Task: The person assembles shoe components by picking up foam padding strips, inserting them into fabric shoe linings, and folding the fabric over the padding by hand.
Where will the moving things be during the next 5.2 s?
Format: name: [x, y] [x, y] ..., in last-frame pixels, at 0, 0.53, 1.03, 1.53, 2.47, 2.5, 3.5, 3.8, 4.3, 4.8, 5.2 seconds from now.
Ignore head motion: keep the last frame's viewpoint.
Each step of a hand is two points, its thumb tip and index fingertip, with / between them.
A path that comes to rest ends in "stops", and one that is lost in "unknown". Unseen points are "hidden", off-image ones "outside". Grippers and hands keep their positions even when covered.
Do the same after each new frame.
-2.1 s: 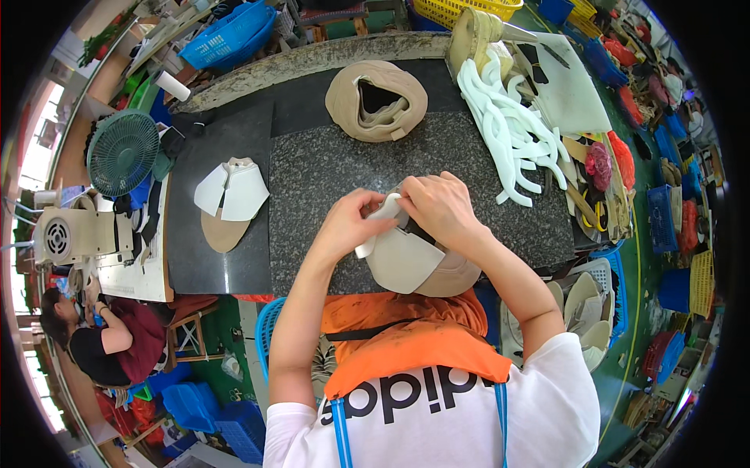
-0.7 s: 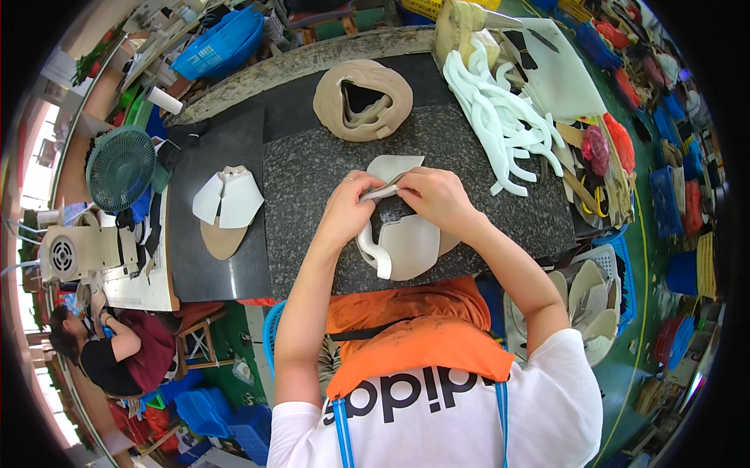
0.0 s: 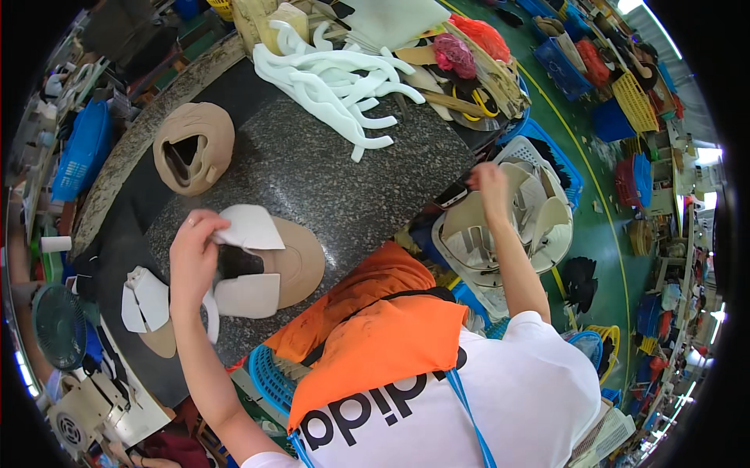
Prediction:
tan shoe upper with white lining: [270, 261] [283, 249] [281, 246] [288, 269] [276, 264] [270, 272] [256, 291] [254, 294] [253, 304] [247, 301] [215, 263]
white foam padding strip: [210, 302] [223, 256] [217, 250] [226, 247] [223, 241] [219, 251] [219, 274] [214, 272] [212, 277] [200, 275] hidden
black smartphone: [455, 191] [459, 194] [469, 200] [472, 202] hidden hidden hidden hidden hidden hidden hidden
left hand: [207, 245]/[222, 223] [221, 297]/[191, 289] [281, 269]/[266, 250] [274, 285]/[264, 281] [234, 282]/[200, 264] [235, 282]/[206, 264] [225, 290]/[217, 291] [221, 289]/[215, 288] [215, 293]/[209, 291] [197, 286]/[195, 286] [258, 287]/[262, 310]
right hand: [478, 165]/[472, 170] [452, 178]/[447, 168] [478, 188]/[471, 183] [481, 187]/[473, 182] [467, 197]/[464, 190] [465, 197]/[461, 186] [230, 256]/[222, 246] [223, 254]/[221, 253] [217, 267]/[211, 266] [216, 271]/[212, 265] [231, 228]/[213, 212]

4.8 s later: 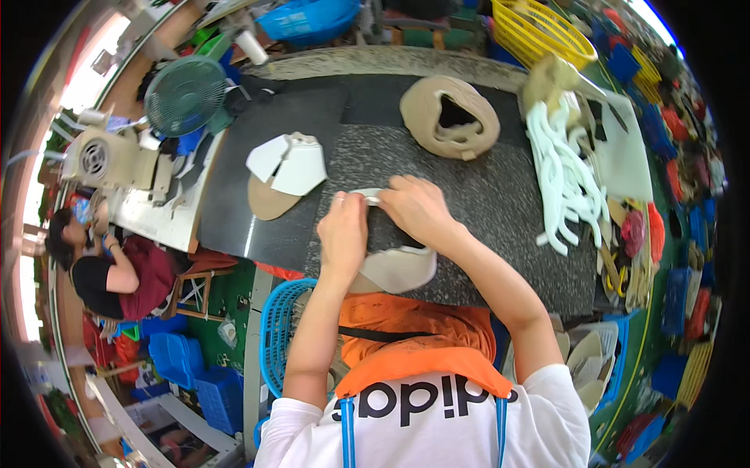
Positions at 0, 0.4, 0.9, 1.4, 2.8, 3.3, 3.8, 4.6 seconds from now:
tan shoe upper with white lining: [384, 252] [409, 209] [388, 228] [391, 218] [364, 221] [369, 216] stops
left hand: [361, 202]/[359, 201] [426, 257]/[405, 272] [424, 236]/[440, 222] [399, 233]/[396, 210] [373, 264]/[359, 214] [376, 266]/[372, 213] [323, 221]/[350, 189] [340, 236]/[356, 201]
right hand: [387, 210]/[388, 204] [450, 203]/[446, 180] [420, 230]/[419, 205] [412, 157]/[414, 157] [370, 162]/[382, 176] [396, 232]/[406, 211] [415, 266]/[402, 235] [409, 238]/[394, 207]

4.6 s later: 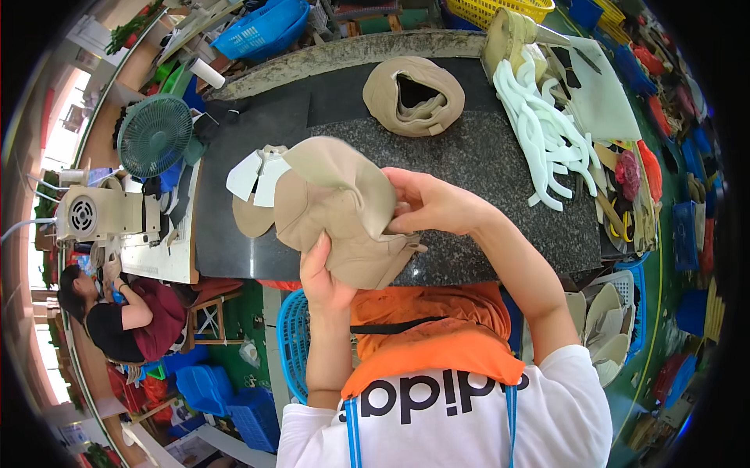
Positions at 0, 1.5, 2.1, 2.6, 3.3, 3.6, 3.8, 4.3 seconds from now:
tan shoe upper with white lining: [343, 213] [347, 234] [346, 224] [343, 183] [390, 222] [387, 222] [391, 226] [399, 217]
left hand: [315, 236]/[325, 198] [336, 241]/[326, 206] [357, 241]/[347, 201] [368, 225]/[368, 198] [360, 258]/[365, 242] [365, 266]/[370, 247] [342, 293]/[352, 272] [380, 253]/[378, 220]
right hand: [384, 222]/[362, 195] [373, 256]/[399, 246] [384, 239]/[403, 236] [428, 210]/[433, 205] [403, 233]/[380, 220] [407, 242]/[389, 240] [436, 248]/[429, 242] [416, 199]/[397, 186]

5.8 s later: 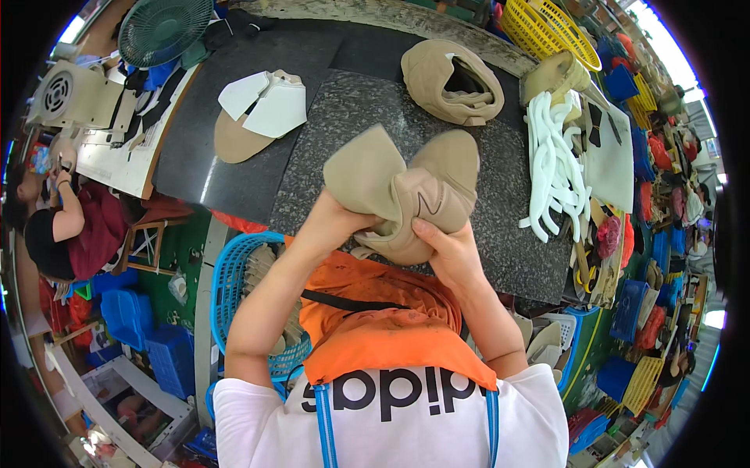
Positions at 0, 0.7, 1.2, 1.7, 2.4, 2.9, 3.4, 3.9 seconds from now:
tan shoe upper with white lining: [410, 197] [436, 187] [438, 204] [443, 205] [404, 195] [387, 192] [391, 204] [460, 210]
left hand: [387, 221]/[388, 190] [398, 237]/[396, 221] [416, 246]/[420, 240] [420, 252]/[417, 249] [343, 211]/[356, 200] [369, 232]/[388, 182] [399, 260]/[418, 223] [454, 237]/[461, 220]
right hand: [416, 223]/[415, 191] [433, 218]/[433, 178] [421, 243]/[427, 177] [439, 227]/[432, 170] [424, 230]/[415, 205] [401, 235]/[396, 227] [445, 228]/[444, 222] [481, 233]/[469, 204]

